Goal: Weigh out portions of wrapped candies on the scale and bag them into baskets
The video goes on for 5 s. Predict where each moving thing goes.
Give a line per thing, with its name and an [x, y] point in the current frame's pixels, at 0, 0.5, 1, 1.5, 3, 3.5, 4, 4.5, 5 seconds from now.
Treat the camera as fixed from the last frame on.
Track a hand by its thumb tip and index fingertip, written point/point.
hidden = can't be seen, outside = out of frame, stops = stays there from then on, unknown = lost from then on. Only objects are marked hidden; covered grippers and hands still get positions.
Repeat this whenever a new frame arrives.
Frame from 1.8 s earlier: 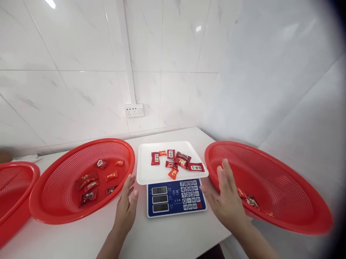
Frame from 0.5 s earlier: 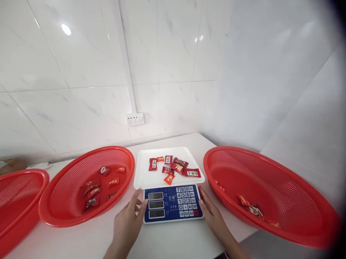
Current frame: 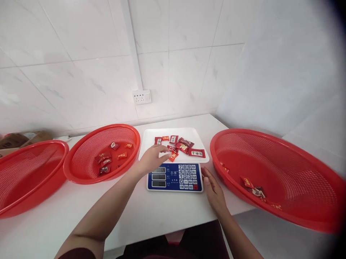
red plastic basket: [103, 153] [103, 153] [103, 153] [103, 153] [83, 208] [69, 207] [22, 217] [8, 204] [8, 204]
red plastic basket: [28, 175] [28, 175] [28, 175] [28, 175] [28, 175] [39, 150] [108, 148] [96, 160] [96, 160]
orange wrapped candy: [173, 156] [166, 153] [191, 202] [196, 205] hidden hidden hidden hidden hidden
left hand: [170, 153]/[169, 152] [167, 154]/[169, 154] [189, 204]/[192, 206] [194, 208]/[195, 207] [63, 187]/[58, 181] [66, 164]/[74, 156] [50, 162]/[69, 157] [115, 168]/[118, 156] [125, 161]/[129, 155]
right hand: [204, 176]/[202, 166] [204, 176]/[201, 167] [194, 204]/[189, 194] [198, 204]/[190, 198] [197, 197]/[192, 193] [197, 196]/[193, 193] [196, 195]/[192, 193] [196, 194]/[192, 192] [205, 184]/[204, 181]

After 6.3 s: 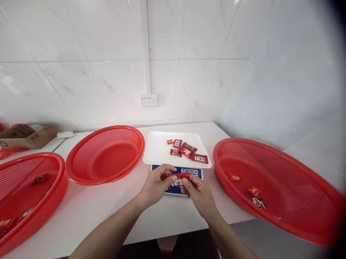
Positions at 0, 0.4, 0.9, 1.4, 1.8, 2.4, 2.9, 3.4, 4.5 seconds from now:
red plastic basket: [105, 155] [105, 155] [105, 155] [105, 155] [105, 155] [105, 155] [105, 155] [105, 155] [84, 152]
red candy with white label: [177, 181] [124, 144] [102, 169] stops
small dark red candy: [175, 153] [175, 153] [177, 153] [158, 152] [145, 152] [127, 152] stops
long red candy with white label: [200, 158] [200, 158] [200, 158] [200, 158] [197, 157] [161, 138] [94, 174] stops
red and gold candy: [186, 152] [186, 152] [186, 152] [186, 152] [186, 152] [183, 151] [181, 150] [180, 150] [100, 173]
dark red wrapped candy: [190, 147] [190, 147] [190, 147] [190, 147] [190, 147] [186, 146] [182, 145] [182, 145] hidden
left hand: [177, 176]/[176, 172] [128, 148]/[127, 146] [175, 153]/[178, 152] [153, 146]/[159, 147] [137, 154]/[138, 152] [143, 176]/[147, 174] [140, 174]/[144, 171] [136, 170]/[137, 164] [129, 166]/[130, 160]
right hand: [182, 178]/[179, 183] [202, 181]/[196, 182] [197, 185]/[192, 186] [199, 185]/[194, 186] [198, 160]/[192, 156] [163, 140]/[163, 133] [185, 151]/[182, 144] [183, 149]/[182, 145] [167, 144]/[165, 142]

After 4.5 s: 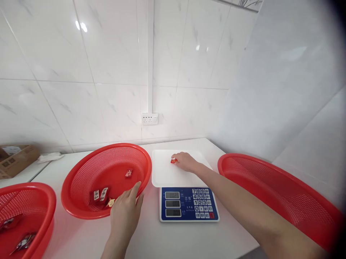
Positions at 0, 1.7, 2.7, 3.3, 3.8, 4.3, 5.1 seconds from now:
small orange candy: [174, 160] [115, 174] stops
red candy with white label: hidden [152, 152] [118, 177] stops
handful of red and orange candies: hidden hidden [248, 199] [249, 187] [251, 176] [193, 189] [176, 184]
right hand: [174, 163]/[171, 161] [161, 152]/[159, 140] [266, 220]/[249, 196] unknown

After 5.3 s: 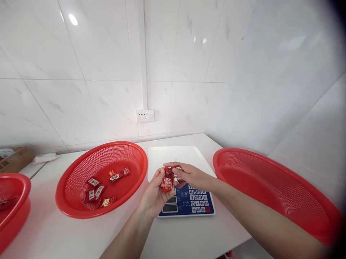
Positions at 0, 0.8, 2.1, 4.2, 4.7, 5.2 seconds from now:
handful of red and orange candies: [169, 179] [164, 179] [165, 172] [179, 165] stops
left hand: [165, 169]/[169, 170] [162, 171]/[162, 166] [166, 170]/[164, 168] [163, 172]/[158, 162] stops
right hand: [171, 168]/[162, 164] [173, 163]/[168, 161] [169, 177]/[169, 174] [250, 199]/[251, 198] unknown

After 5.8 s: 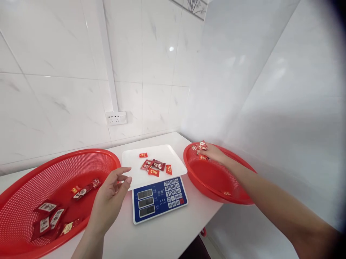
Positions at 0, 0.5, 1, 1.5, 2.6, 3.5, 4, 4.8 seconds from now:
handful of red candies: [201, 150] [164, 157] [158, 154] stops
left hand: [131, 177]/[129, 169] [128, 177]/[126, 169] [123, 176]/[123, 169] [124, 176]/[123, 168] [122, 175]/[122, 168] [124, 176]/[124, 169] stops
right hand: [196, 151]/[196, 150] [163, 153]/[166, 149] [166, 153]/[171, 153] [164, 150]/[167, 151] [166, 151]/[165, 150] [170, 160]/[167, 158] [155, 173]/[156, 174] [154, 178]/[154, 176]

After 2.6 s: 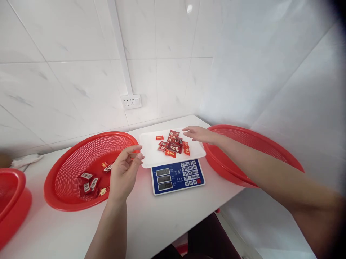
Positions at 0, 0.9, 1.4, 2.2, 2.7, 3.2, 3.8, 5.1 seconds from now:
orange candy with yellow lettering: [170, 153] [170, 153] [168, 152] [169, 158] [187, 142] stops
left hand: [142, 153]/[141, 147] [144, 154]/[143, 148] [144, 154]/[143, 148] [145, 154]/[145, 148] [141, 153]/[140, 147] [147, 153]/[145, 149] [182, 156]/[179, 147] [184, 148]/[181, 142]
right hand: [183, 133]/[181, 132] [187, 142]/[184, 140] [171, 153]/[173, 155] [171, 158]/[171, 156] [189, 143]/[191, 144] [210, 176]/[205, 174] [209, 184]/[204, 181] [210, 184]/[205, 183]

